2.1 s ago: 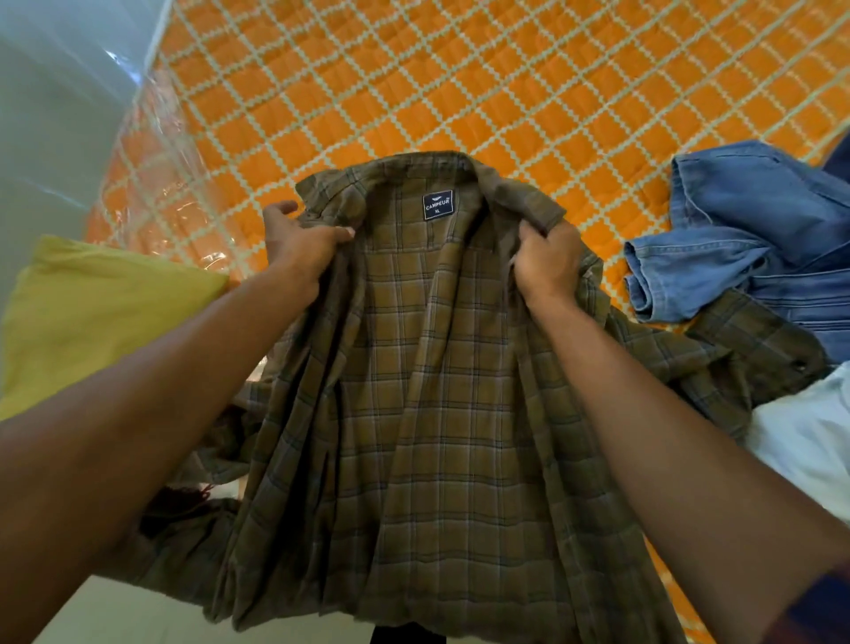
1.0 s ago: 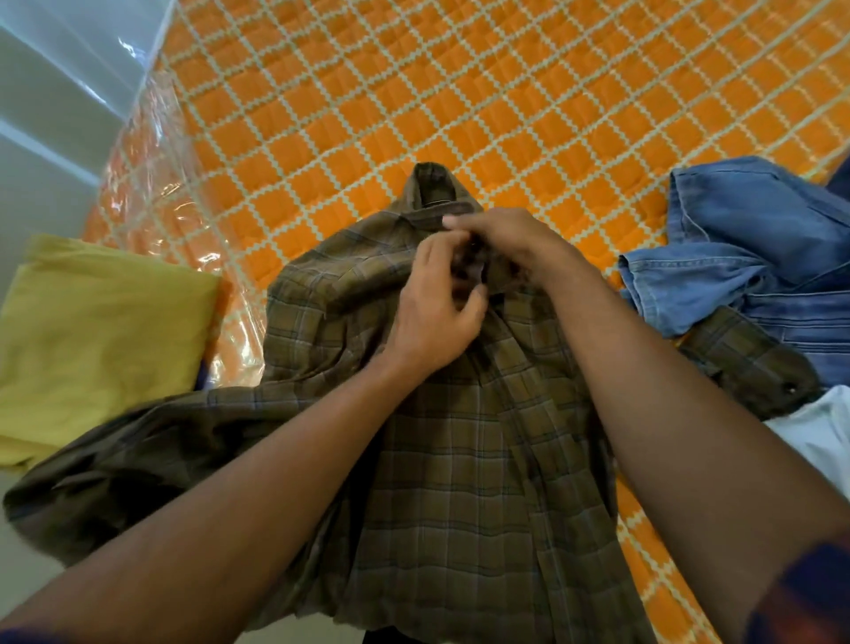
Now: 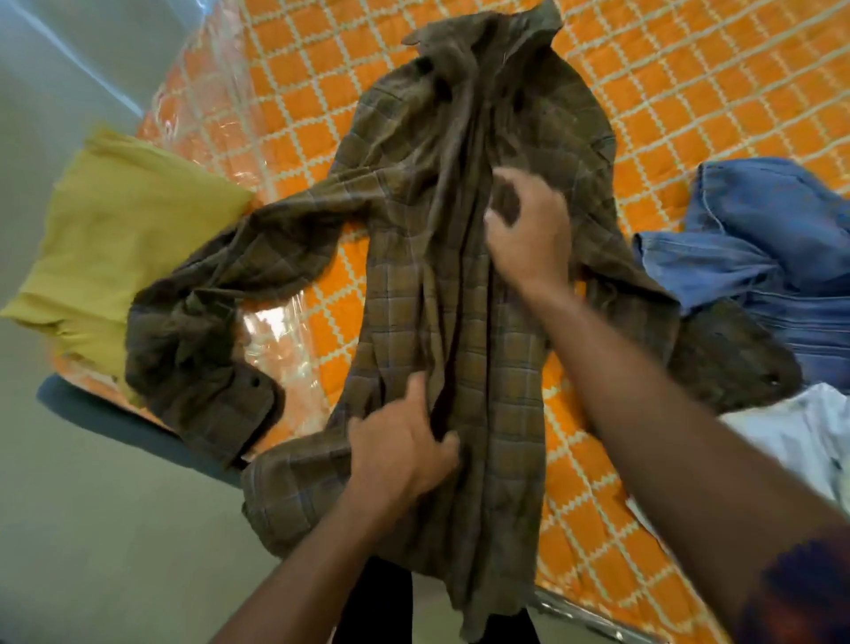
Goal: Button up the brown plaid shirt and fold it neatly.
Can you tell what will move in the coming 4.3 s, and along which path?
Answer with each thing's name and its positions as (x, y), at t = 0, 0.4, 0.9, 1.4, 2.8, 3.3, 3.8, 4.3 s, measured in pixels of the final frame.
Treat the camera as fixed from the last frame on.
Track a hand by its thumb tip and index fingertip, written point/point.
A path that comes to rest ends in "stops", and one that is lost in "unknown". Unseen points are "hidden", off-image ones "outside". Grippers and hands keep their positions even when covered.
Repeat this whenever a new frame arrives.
brown plaid shirt: (458, 272) (471, 289) (470, 324) (485, 321) (461, 275) (468, 264) (462, 287) (462, 277)
left hand: (453, 429)/(418, 378) (339, 445)/(324, 423) (455, 584)/(452, 511) (546, 467)/(516, 430) (503, 302)/(488, 293) (470, 286)/(470, 281) (449, 246)/(422, 231) (434, 257)/(448, 214)
right hand: (488, 221)/(498, 179) (541, 469)/(549, 436) (551, 575)/(572, 513) (586, 564)/(575, 530) (507, 241)/(505, 228) (505, 186)/(511, 175) (420, 193)/(433, 157) (424, 142)/(440, 100)

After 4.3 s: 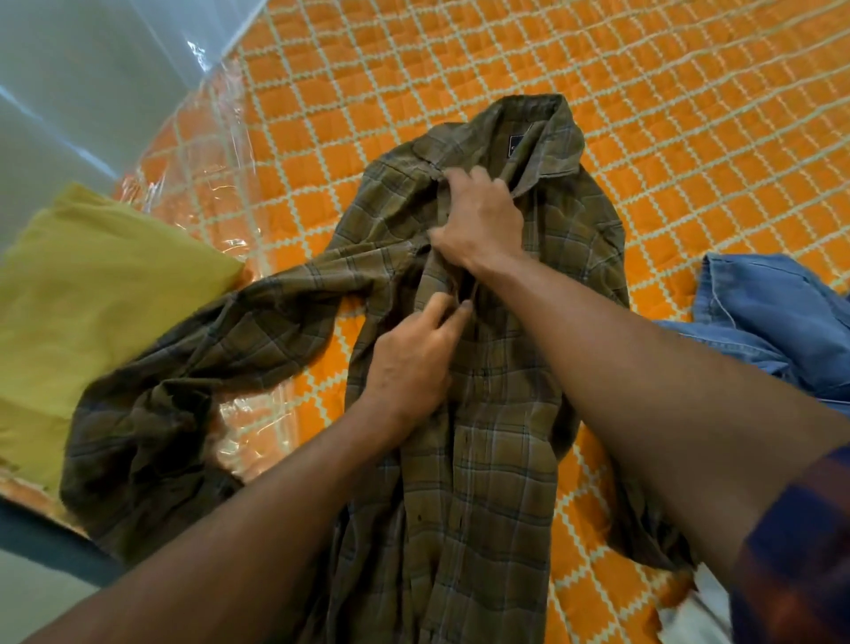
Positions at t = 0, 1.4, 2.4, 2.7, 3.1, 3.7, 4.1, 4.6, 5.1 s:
brown plaid shirt: (471, 365) (469, 362) (458, 359) (458, 361) (456, 373) (458, 400) (446, 417) (401, 431) (410, 419)
left hand: (443, 344)/(460, 299) (463, 440)/(496, 388) (426, 407)/(440, 403) (431, 431)/(438, 386) (388, 545)/(392, 525) (284, 524)/(275, 535) (253, 556)/(255, 568) (273, 560)/(253, 515) outside
right hand: (434, 222)/(451, 181) (480, 186)/(482, 189) (489, 220)/(477, 211) (482, 279)/(470, 259) (440, 475)/(414, 448) (448, 532)/(416, 526) (410, 567)/(412, 567) (400, 589)/(380, 591) (423, 605)/(385, 599)

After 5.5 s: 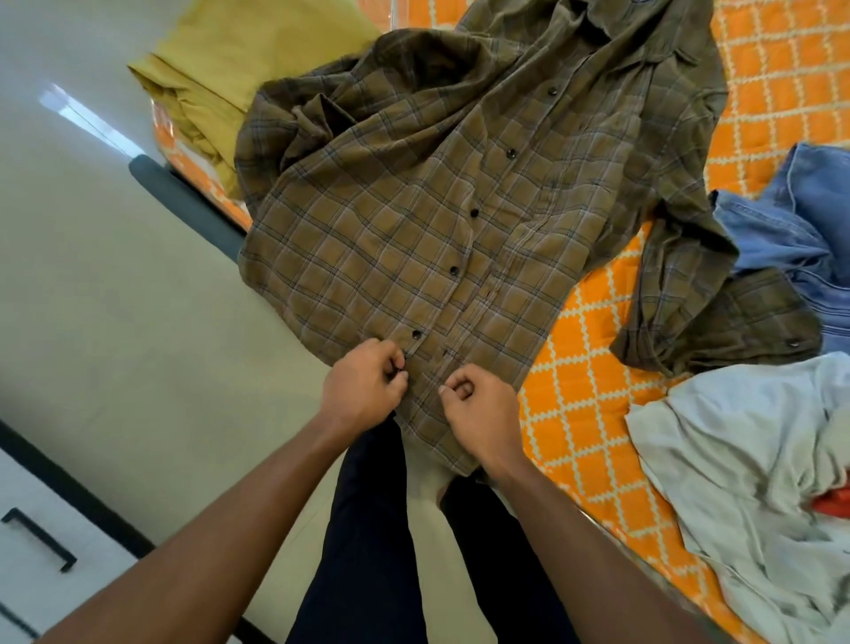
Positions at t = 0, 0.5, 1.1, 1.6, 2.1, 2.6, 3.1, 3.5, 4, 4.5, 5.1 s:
brown plaid shirt: (494, 173) (501, 168) (504, 157) (507, 167) (496, 179) (495, 179) (496, 178) (495, 180) (494, 180) (495, 178) (503, 171)
left hand: (405, 374)/(401, 368) (419, 335)/(428, 321) (412, 327)/(418, 326) (410, 331)/(413, 335) (416, 329)/(417, 333) (414, 333)/(419, 332) (416, 322)/(418, 327) (415, 323)/(415, 328) (410, 329)/(413, 333) (413, 324)/(412, 322) (435, 263)/(444, 261)
right hand: (445, 388)/(448, 395) (428, 351)/(449, 365) (426, 344)/(424, 357) (425, 345)/(418, 362) (423, 337)/(417, 351) (421, 344)/(422, 340) (417, 338)/(419, 343) (415, 335)/(415, 344) (418, 335)/(416, 343) (419, 338)/(417, 344) (467, 267)/(478, 276)

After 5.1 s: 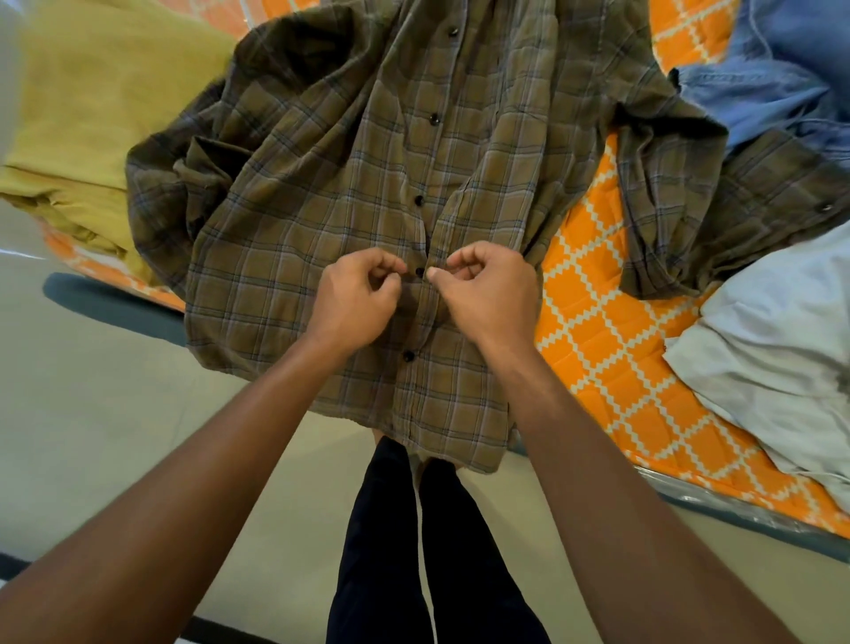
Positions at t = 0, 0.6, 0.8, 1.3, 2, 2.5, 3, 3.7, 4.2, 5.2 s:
left hand: (395, 272)/(405, 266) (410, 264)/(422, 264) (416, 270)/(421, 265) (418, 272)/(425, 269) (421, 265)/(425, 262) (432, 261)/(423, 262) (413, 260)/(416, 264) (428, 222)/(419, 229) (417, 196)/(429, 183) (430, 192)/(438, 183)
right hand: (430, 264)/(446, 269) (407, 284)/(445, 270) (421, 277)/(445, 267) (429, 269)/(428, 280) (432, 273)/(434, 271) (429, 278)/(427, 271) (417, 270)/(419, 278) (436, 248)/(437, 253) (437, 212)/(454, 225) (440, 201)/(440, 203)

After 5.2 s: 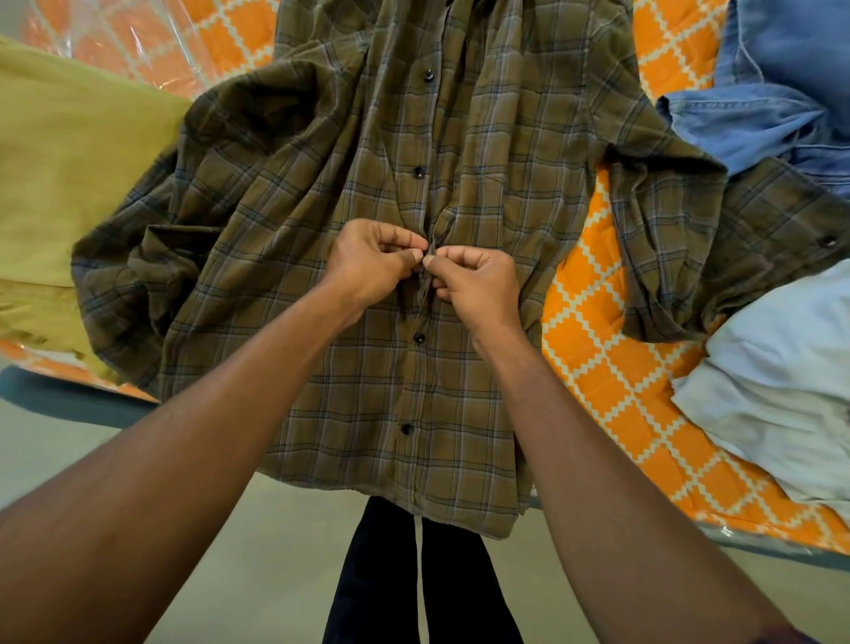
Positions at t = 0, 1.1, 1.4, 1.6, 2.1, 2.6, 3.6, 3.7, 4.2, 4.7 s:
left hand: (417, 251)/(426, 243) (410, 248)/(414, 246) (404, 251)/(408, 249) (404, 250)/(410, 246) (403, 248)/(405, 229) (419, 179)/(423, 159) (415, 163)/(420, 160) (415, 163)/(420, 160) (416, 162)/(421, 159) (417, 158)/(415, 163)
right hand: (429, 259)/(428, 261) (417, 260)/(419, 268) (417, 262)/(420, 270) (420, 260)/(423, 267) (450, 264)/(446, 270) (436, 192)/(457, 206) (424, 177)/(419, 186) (426, 175)/(421, 181) (438, 179)/(430, 171) (421, 182)/(423, 182)

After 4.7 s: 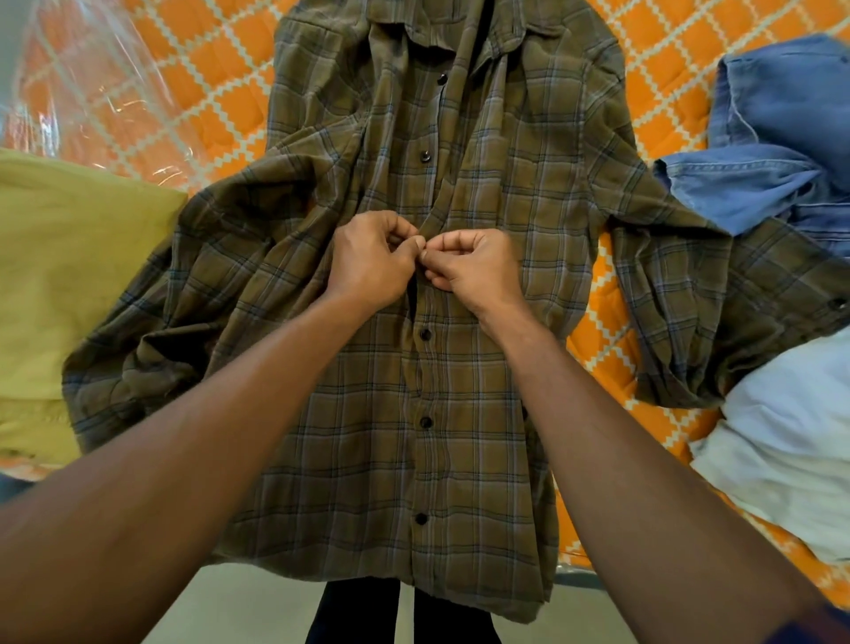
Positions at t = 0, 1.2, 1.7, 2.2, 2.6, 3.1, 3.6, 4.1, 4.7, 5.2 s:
left hand: (417, 234)/(415, 237) (415, 238)/(409, 218) (428, 156)/(427, 145) (430, 158)/(436, 158) (424, 156)/(431, 153) (423, 157)/(428, 150) (422, 158)/(427, 151) (420, 149)/(424, 153) (417, 153)/(424, 157) (433, 155)/(421, 158)
right hand: (422, 255)/(424, 256) (435, 246)/(439, 255) (445, 187)/(455, 190) (462, 167)/(459, 185) (436, 162)/(432, 169) (443, 166)/(436, 183) (432, 169)/(433, 165) (428, 169)/(434, 164) (439, 167)/(428, 169) (439, 173)/(433, 166)

